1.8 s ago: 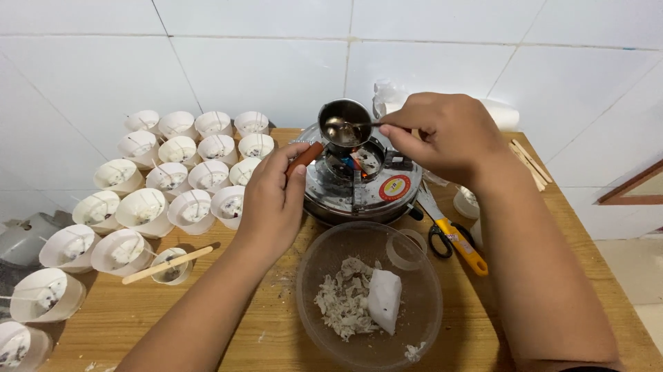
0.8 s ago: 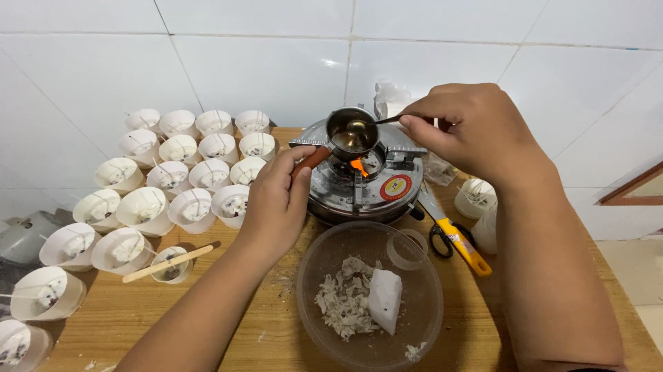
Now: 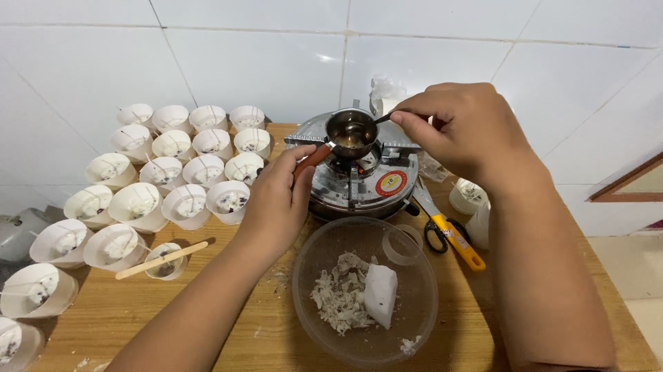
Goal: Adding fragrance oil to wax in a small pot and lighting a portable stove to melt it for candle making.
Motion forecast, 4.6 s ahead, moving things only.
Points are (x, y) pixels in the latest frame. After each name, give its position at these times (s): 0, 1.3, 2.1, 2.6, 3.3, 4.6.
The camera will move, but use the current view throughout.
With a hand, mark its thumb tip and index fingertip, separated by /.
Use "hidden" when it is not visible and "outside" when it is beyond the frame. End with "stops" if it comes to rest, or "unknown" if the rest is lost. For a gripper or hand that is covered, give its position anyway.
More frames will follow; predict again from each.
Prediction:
metal spoon: (380, 120) (373, 119) (367, 119) (368, 127) (373, 119) (372, 115)
right hand: (403, 112)/(395, 118) (385, 112)/(381, 121) (378, 111)/(365, 121) (376, 116)/(381, 133) (383, 107)/(387, 120) (386, 103)/(385, 119)

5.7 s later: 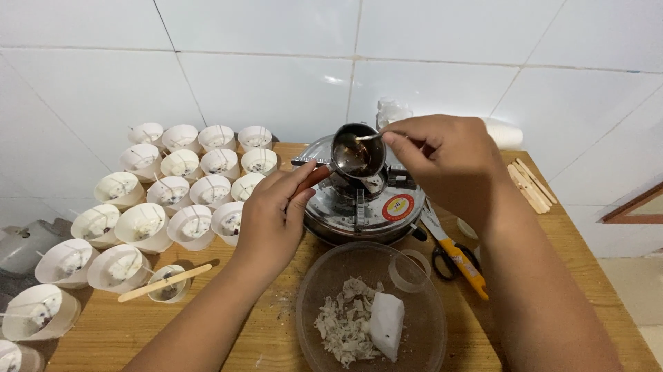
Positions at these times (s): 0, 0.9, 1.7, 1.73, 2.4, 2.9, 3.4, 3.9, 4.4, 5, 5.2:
metal spoon: (373, 136) (375, 137) (376, 144) (375, 149) (373, 154) (374, 152) (380, 142) (378, 145) (374, 148) (370, 143) (375, 157)
right hand: (395, 144)/(381, 149) (395, 134)/(425, 165) (393, 139)/(429, 164) (392, 138)/(425, 165) (388, 145)/(390, 162) (384, 147)/(392, 165) (398, 135)/(404, 159) (395, 136)/(419, 165) (387, 142)/(398, 163) (382, 137)/(420, 166) (393, 154)/(393, 166)

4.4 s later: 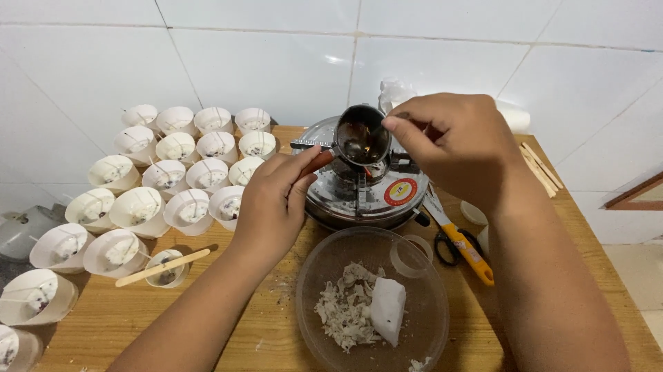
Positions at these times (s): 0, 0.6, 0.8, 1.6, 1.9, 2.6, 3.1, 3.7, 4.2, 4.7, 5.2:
metal spoon: (377, 128) (373, 122) (378, 138) (384, 137) (390, 141) (363, 131) (364, 135) (365, 145) (373, 145) (369, 143) (376, 144)
right hand: (391, 122)/(403, 145) (386, 116)/(426, 147) (398, 135)/(397, 148) (414, 139)/(409, 150) (417, 141)/(404, 144) (404, 126)/(372, 132) (399, 136)/(370, 138) (389, 133)/(374, 138) (403, 141)/(384, 143) (396, 142)/(380, 141) (422, 142)/(390, 143)

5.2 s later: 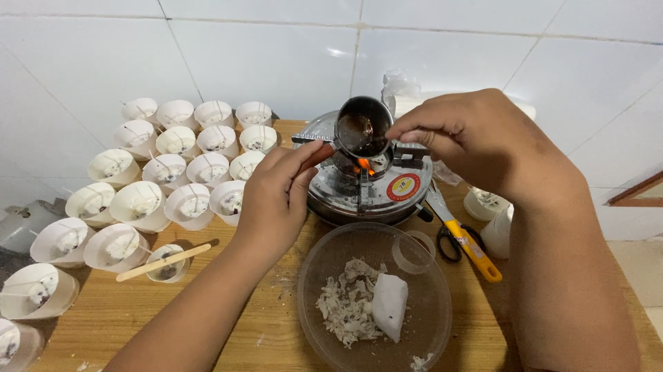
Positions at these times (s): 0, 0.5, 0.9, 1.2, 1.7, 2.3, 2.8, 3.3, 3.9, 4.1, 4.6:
small steel pot with wooden handle: (363, 128) (362, 128) (361, 125) (364, 129) (359, 126) (354, 125) (345, 115) (343, 116) (347, 117) (349, 116) (352, 120)
metal spoon: (379, 138) (376, 132) (390, 108) (383, 136) (386, 111) (397, 119) (385, 107) (385, 117) stops
left hand: (308, 169)/(320, 141) (308, 169)/(320, 141) (307, 168)/(317, 140) (308, 170)/(322, 144) (302, 168)/(319, 142) (307, 166)/(318, 142) (301, 160)/(307, 133) stops
right hand: (426, 137)/(393, 137) (403, 128)/(384, 126) (414, 108)/(417, 123) (400, 134)/(403, 140) (403, 103)/(412, 123) (426, 110)/(424, 131) (412, 95)/(405, 112) (417, 108)/(413, 129) (416, 107)/(414, 120) (414, 101)/(427, 130) (415, 105)/(423, 127)

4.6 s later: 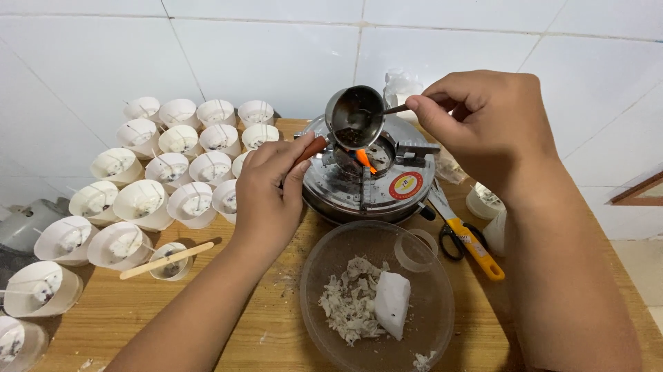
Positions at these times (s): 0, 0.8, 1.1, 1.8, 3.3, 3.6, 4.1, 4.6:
small steel pot with wooden handle: (354, 118) (358, 121) (360, 121) (358, 120) (344, 110) (348, 114) (354, 119) (357, 121)
metal spoon: (391, 111) (383, 114) (374, 125) (392, 114) (381, 118) (379, 100) (374, 122) (387, 107)
right hand: (417, 102)/(425, 124) (397, 109)/(433, 145) (383, 119)/(385, 124) (412, 95)/(422, 119) (407, 104)/(406, 130) (398, 94)/(416, 113) (388, 112)/(390, 121) (404, 97)/(404, 103)

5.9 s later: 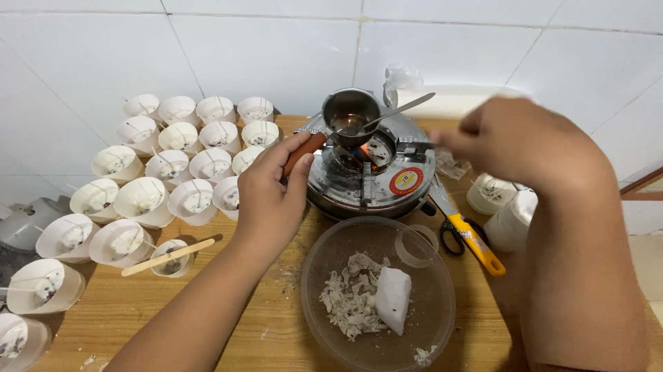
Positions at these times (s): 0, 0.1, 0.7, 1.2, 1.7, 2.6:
right hand: (445, 139)/(463, 161) (445, 189)/(468, 198) (440, 209)/(454, 209) (433, 214)/(440, 209) (443, 211)/(445, 208) (438, 213)/(442, 214)

